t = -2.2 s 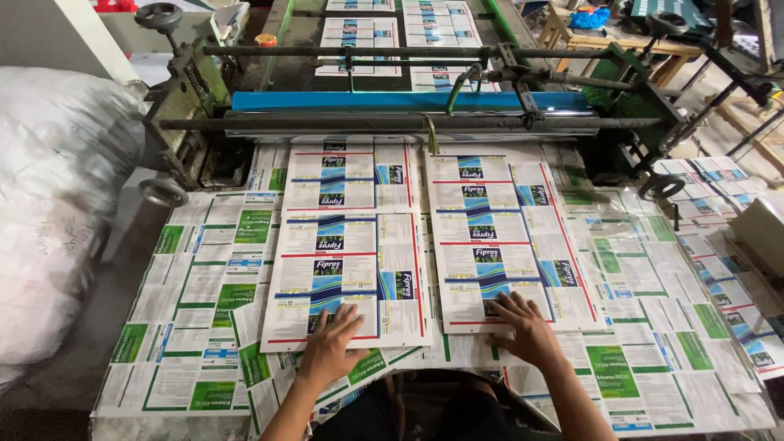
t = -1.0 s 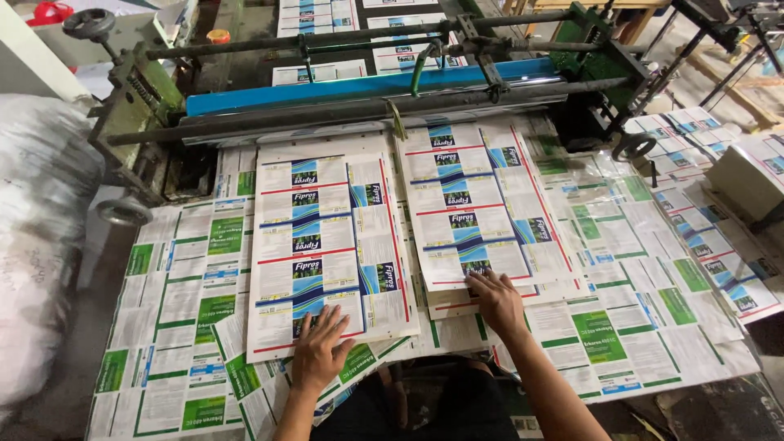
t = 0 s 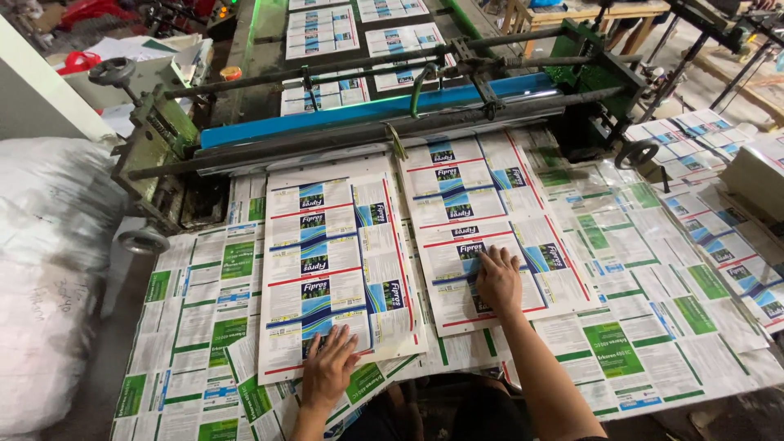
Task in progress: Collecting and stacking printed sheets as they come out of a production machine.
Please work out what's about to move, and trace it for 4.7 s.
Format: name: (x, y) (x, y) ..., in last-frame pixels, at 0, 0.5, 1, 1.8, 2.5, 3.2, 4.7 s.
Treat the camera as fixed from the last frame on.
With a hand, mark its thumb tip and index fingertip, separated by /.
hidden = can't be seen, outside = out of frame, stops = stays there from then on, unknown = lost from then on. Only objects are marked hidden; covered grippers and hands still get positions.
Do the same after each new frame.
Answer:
printed Fipres sheet: (341, 269) (332, 262) (331, 225) (302, 86) stops
printed Fipres sheet: (502, 267) (502, 267) (502, 267) (502, 267) (459, 237) (462, 203) (391, 77)
printed Fipres sheet: hidden hidden (317, 282) (317, 282) (317, 282) (317, 282) (332, 267)
left hand: (359, 352)/(356, 338) (348, 356)/(353, 340) (343, 308)/(351, 298) (353, 355)/(344, 327) (352, 359)/(350, 345) (352, 358)/(348, 352) (323, 337)/(330, 334)
right hand: (482, 268)/(481, 251) (483, 268)/(481, 253) (483, 265)/(482, 250) (481, 327)/(478, 287) (503, 312)/(484, 302) (487, 288)/(474, 274) (460, 270)/(466, 248)

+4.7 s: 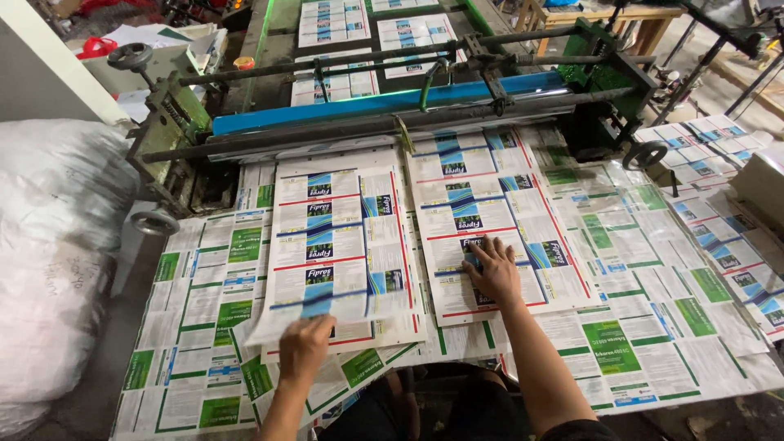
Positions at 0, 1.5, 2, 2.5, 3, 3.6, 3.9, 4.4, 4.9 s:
printed Fipres sheet: (337, 251) (332, 186) (331, 80) stops
printed Fipres sheet: (502, 257) (502, 257) (502, 257) (502, 257) (469, 212) (475, 198) (474, 184) (419, 68) (419, 68)
printed Fipres sheet: hidden (314, 267) (314, 267) (314, 267) (314, 267) (314, 267) (314, 267) (345, 247) (342, 245)
left hand: (325, 322)/(333, 319) (341, 272)/(345, 265) (357, 337)/(353, 318) (360, 347)/(348, 319) (355, 336)/(348, 315) (358, 337)/(351, 317) (359, 336)/(352, 316) (351, 320)/(346, 315) (344, 344)/(351, 329)
right hand: (464, 263)/(471, 241) (462, 262)/(470, 241) (469, 283)/(468, 260) (488, 325)/(483, 298) (514, 282)/(501, 278) (492, 280)/(479, 268) (487, 264)/(473, 244) (488, 256)/(491, 241) (489, 255)/(492, 242)

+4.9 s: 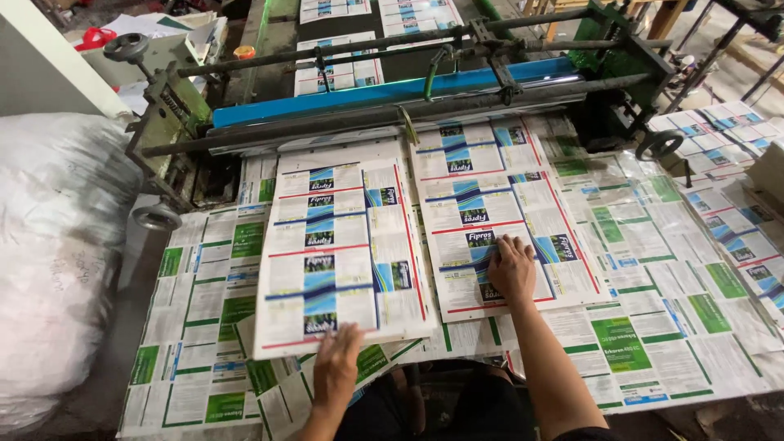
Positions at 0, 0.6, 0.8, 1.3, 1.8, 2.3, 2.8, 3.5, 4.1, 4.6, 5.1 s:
printed Fipres sheet: (343, 251) (336, 212) (337, 196) (323, 59) stops
printed Fipres sheet: (510, 239) (510, 239) (510, 239) (510, 239) (510, 239) (452, 232) (457, 208) (477, 165) (419, 40) stops
printed Fipres sheet: hidden (333, 293) (333, 293) (333, 293) (333, 293) (333, 293) (333, 293) (333, 293) (341, 253) (334, 247) (335, 222)
left hand: (347, 343)/(354, 328) (343, 300)/(354, 287) (347, 281)/(354, 271) (360, 294)/(362, 282) (366, 345)/(357, 315) (359, 336)/(357, 319) (361, 336)/(356, 332) (365, 338)/(360, 334) (354, 331)/(353, 330) (351, 332)/(356, 322) (347, 312)/(354, 301)
right hand: (496, 252)/(499, 239) (496, 252)/(500, 239) (495, 252)/(500, 239) (494, 254)/(495, 241) (494, 319)/(492, 280) (521, 268)/(510, 264) (508, 298)/(492, 286) (493, 258)/(478, 234) (493, 268)/(483, 245) stops

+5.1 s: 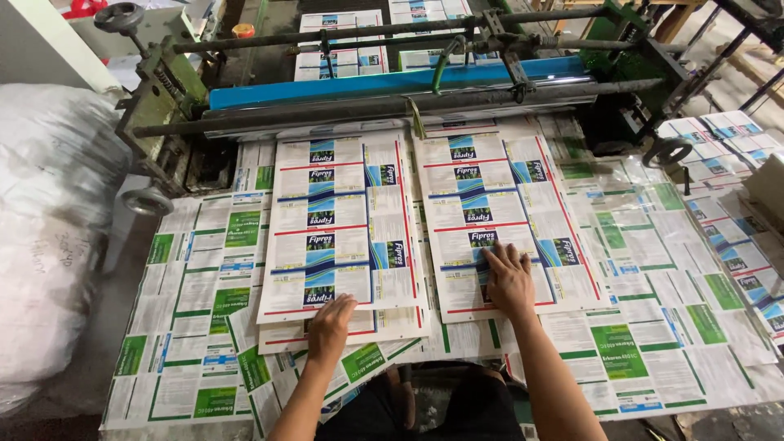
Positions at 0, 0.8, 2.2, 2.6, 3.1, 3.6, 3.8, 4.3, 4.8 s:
printed Fipres sheet: (341, 223) (342, 185) (348, 57) stops
printed Fipres sheet: (505, 223) (505, 223) (503, 216) (508, 177) (490, 148) stops
printed Fipres sheet: (349, 331) (349, 331) (349, 331) (349, 331) (349, 331) (338, 245) (339, 245) (341, 211) (342, 186)
left hand: (345, 311)/(353, 300) (351, 272)/(358, 261) (365, 335)/(351, 303) (365, 332)/(352, 300) (364, 332)/(352, 303) (343, 297)/(344, 293) (346, 322)/(354, 312) (344, 295)/(355, 283) (346, 251)/(354, 241)
right hand: (492, 268)/(485, 248) (491, 267)/(485, 247) (516, 301)/(499, 288) (503, 266)/(491, 250) (492, 262)/(490, 240) stops

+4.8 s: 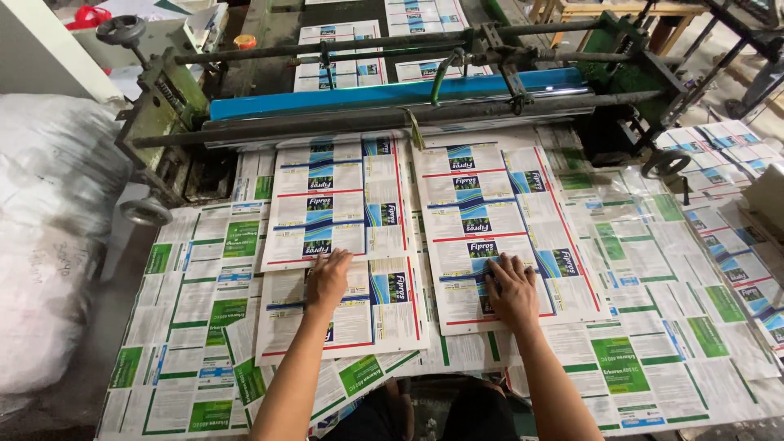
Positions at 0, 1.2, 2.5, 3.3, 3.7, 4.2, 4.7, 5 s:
printed Fipres sheet: (337, 200) (328, 51) stops
printed Fipres sheet: (505, 233) (497, 236) (485, 190) (441, 52) stops
printed Fipres sheet: (341, 309) (341, 309) (341, 309) (330, 242) (333, 254) (327, 222) (332, 199) (345, 68)
left hand: (342, 264)/(350, 253) (348, 347)/(347, 327) (346, 343)/(346, 322) (336, 302)/(336, 301) (341, 348)/(354, 334) (343, 315)/(351, 301) (343, 272)/(350, 263) (361, 329)/(357, 312)
right hand: (487, 277)/(492, 258) (503, 313)/(496, 307) (482, 268)/(470, 253) (481, 273)/(494, 251) (481, 274)/(494, 253) (481, 274)/(493, 253) (484, 281)/(492, 267) (490, 332)/(496, 294)

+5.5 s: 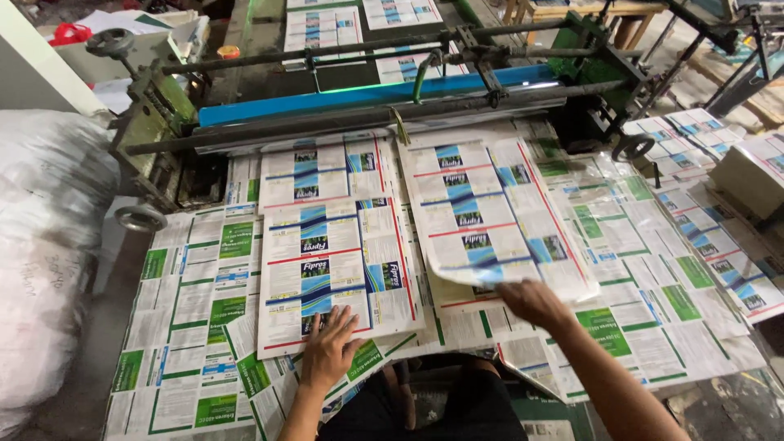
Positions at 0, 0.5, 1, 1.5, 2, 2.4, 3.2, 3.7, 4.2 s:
printed Fipres sheet: (492, 214) (486, 200) (487, 178) (482, 166) (425, 58) stops
printed Fipres sheet: (337, 274) (337, 274) (337, 274) (337, 274) (356, 239) (344, 246) (337, 198) (328, 177) (328, 177)
printed Fipres sheet: hidden hidden (514, 238) (514, 238) (514, 238) (514, 238) (514, 238) (514, 238) (479, 209)
left hand: (363, 340)/(356, 315) (360, 338)/(355, 315) (362, 339)/(357, 316) (363, 335)/(357, 316) (343, 309)/(343, 313) (347, 333)/(351, 322) (335, 273)/(344, 264) (352, 292)/(352, 281) (352, 339)/(349, 320)
right hand: (504, 293)/(498, 287) (498, 291)/(481, 281) (489, 265)/(474, 253) (482, 259)/(469, 231) (471, 264)/(482, 243) (472, 265)/(482, 244) (471, 263)/(482, 243) (483, 304)/(479, 274) (502, 280)/(498, 282)

